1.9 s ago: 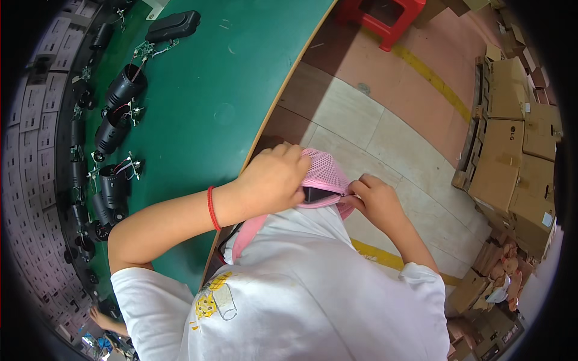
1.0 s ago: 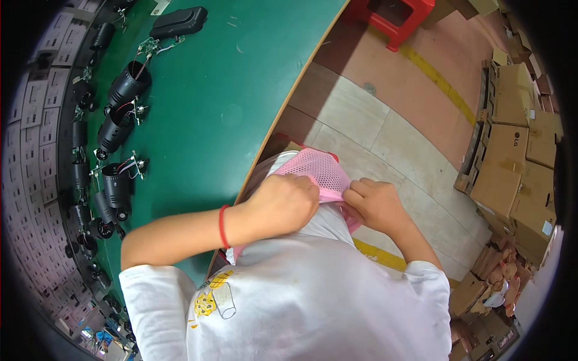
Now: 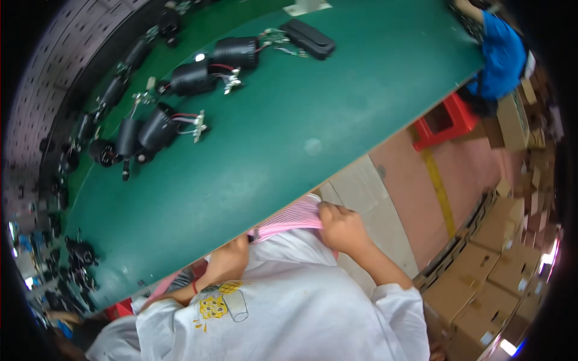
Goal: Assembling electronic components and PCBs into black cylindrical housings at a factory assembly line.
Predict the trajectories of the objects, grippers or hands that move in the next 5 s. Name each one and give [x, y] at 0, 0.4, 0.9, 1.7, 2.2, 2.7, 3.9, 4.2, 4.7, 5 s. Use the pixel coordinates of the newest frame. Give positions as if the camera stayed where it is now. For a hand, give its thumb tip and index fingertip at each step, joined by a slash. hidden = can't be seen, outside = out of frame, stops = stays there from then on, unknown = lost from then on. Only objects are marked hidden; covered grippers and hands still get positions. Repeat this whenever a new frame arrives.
left hand: [239, 239]/[238, 225] [216, 287]/[200, 281] [229, 303]/[216, 301] [232, 282]/[228, 285] [237, 299]/[229, 300] [241, 294]/[227, 296] [232, 279]/[233, 292] [228, 287]/[232, 296] [231, 292]/[235, 296] [229, 285]/[237, 293]
right hand: [325, 217]/[325, 210] [245, 235]/[247, 231] [285, 217]/[274, 213] [225, 249]/[212, 252] [233, 256]/[217, 248] [232, 285]/[214, 287] [231, 274]/[212, 273] [225, 271]/[210, 278] [220, 268]/[211, 275] [216, 257]/[204, 260]

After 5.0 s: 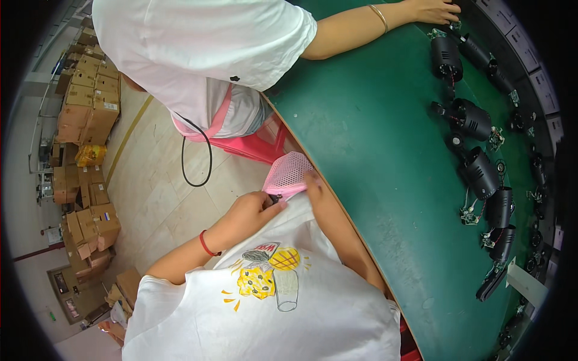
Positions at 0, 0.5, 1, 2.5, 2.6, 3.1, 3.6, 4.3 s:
left hand: [280, 206]/[267, 210] [264, 214]/[253, 213] [244, 200]/[242, 197] [435, 37]/[453, 32] [441, 41]/[460, 39] [413, 17]/[429, 12] outside outside
right hand: [316, 190]/[308, 173] [317, 195]/[307, 180] [348, 236]/[349, 222] [337, 301]/[339, 295] [307, 314]/[309, 307] [316, 296]/[323, 286] [325, 280]/[332, 273] [353, 278]/[352, 273]

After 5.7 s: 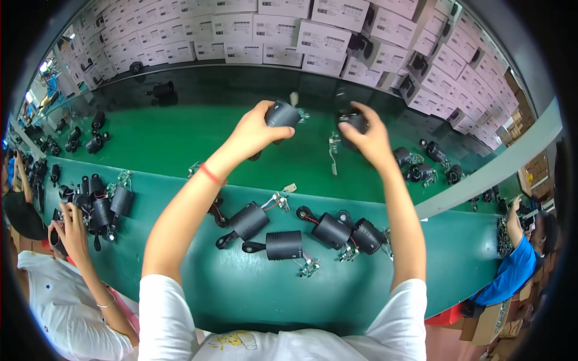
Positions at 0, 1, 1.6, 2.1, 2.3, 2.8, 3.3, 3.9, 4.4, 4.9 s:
black cylindrical housing with wired circuit board: [282, 116] hidden [301, 276] hidden hidden hidden hidden hidden hidden hidden
black cylindrical housing with wired circuit board: [353, 125] [334, 276] stops
black cylindrical housing with wired circuit board: [402, 157] [402, 157] [421, 167] [319, 277] [290, 290] [281, 264] [261, 276] [278, 272] [288, 275] [286, 276]
left hand: [290, 132]/[276, 108] [309, 300]/[292, 290] [305, 284]/[292, 276] [334, 295]/[342, 253] [296, 313]/[318, 282] [302, 286]/[310, 253] [290, 304]/[300, 284] [287, 307]/[291, 252] [297, 290]/[304, 235] [296, 278]/[291, 268]
right hand: [343, 129]/[353, 106] [399, 172]/[400, 163] [405, 185]/[424, 160] [322, 293]/[323, 287] [335, 300]/[328, 291] [336, 263]/[338, 245] [325, 303]/[333, 282] [344, 269]/[314, 243] [316, 268]/[315, 237] [319, 260]/[314, 237]

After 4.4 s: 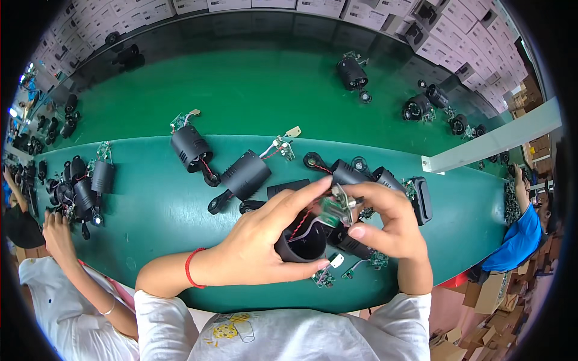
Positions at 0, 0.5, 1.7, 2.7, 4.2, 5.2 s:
black cylindrical housing with wired circuit board: [302, 238] [303, 239] [313, 268] [346, 250] [330, 239] [324, 272]
left hand: [323, 264]/[331, 191] [320, 248]/[313, 235] [323, 312]/[341, 228] [345, 269]/[358, 209] [338, 266]/[330, 247] [335, 250]/[324, 263]
right hand: [344, 234]/[341, 192] [347, 222]/[338, 193] [368, 249]/[366, 228] [399, 252]/[406, 225] [392, 214]/[364, 250] [367, 260]/[376, 243]

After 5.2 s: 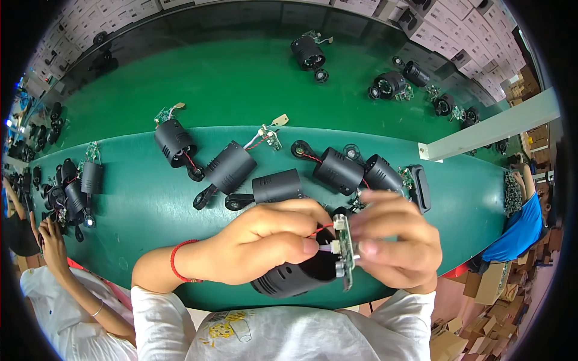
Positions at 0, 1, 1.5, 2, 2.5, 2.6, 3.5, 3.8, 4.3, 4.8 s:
black cylindrical housing with wired circuit board: [296, 269] [331, 246] [313, 256] [317, 260] [325, 256] [326, 259] [329, 259] [327, 256] [326, 249] [300, 257]
left hand: [309, 245]/[299, 258] [325, 267]/[336, 224] [330, 277]/[334, 216] [334, 284]/[340, 222] [336, 283]/[335, 220] [337, 282]/[336, 224] [338, 283]/[339, 227] [331, 274]/[335, 223] [338, 267]/[333, 214] [309, 295]/[316, 233]
right hand: [348, 256]/[354, 237] [380, 247]/[384, 236] [350, 249]/[350, 234] [343, 262]/[334, 253] [342, 267]/[327, 260] [341, 268]/[328, 267] [337, 266]/[329, 266] [336, 263]/[326, 262] [343, 247]/[328, 247] [314, 272]/[318, 260]

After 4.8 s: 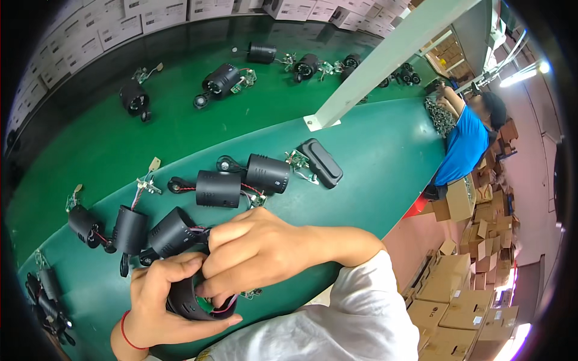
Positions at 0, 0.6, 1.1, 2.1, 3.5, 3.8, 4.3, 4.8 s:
black cylindrical housing with wired circuit board: [199, 291] [219, 288] [222, 283] [218, 288] [199, 333] [206, 322] [187, 306] [187, 304]
left hand: [236, 317]/[195, 266] [247, 307]/[209, 257] [241, 306]/[205, 256] [247, 306]/[208, 255] [243, 338]/[169, 322] [243, 324]/[165, 319] [203, 303]/[185, 302] [201, 307]/[184, 309]
right hand: [222, 298]/[211, 289] [246, 286]/[223, 290] [241, 281]/[225, 288] [236, 296]/[225, 271] [248, 329]/[206, 309] [235, 298]/[204, 281] [226, 288]/[197, 260] [221, 283]/[203, 274]

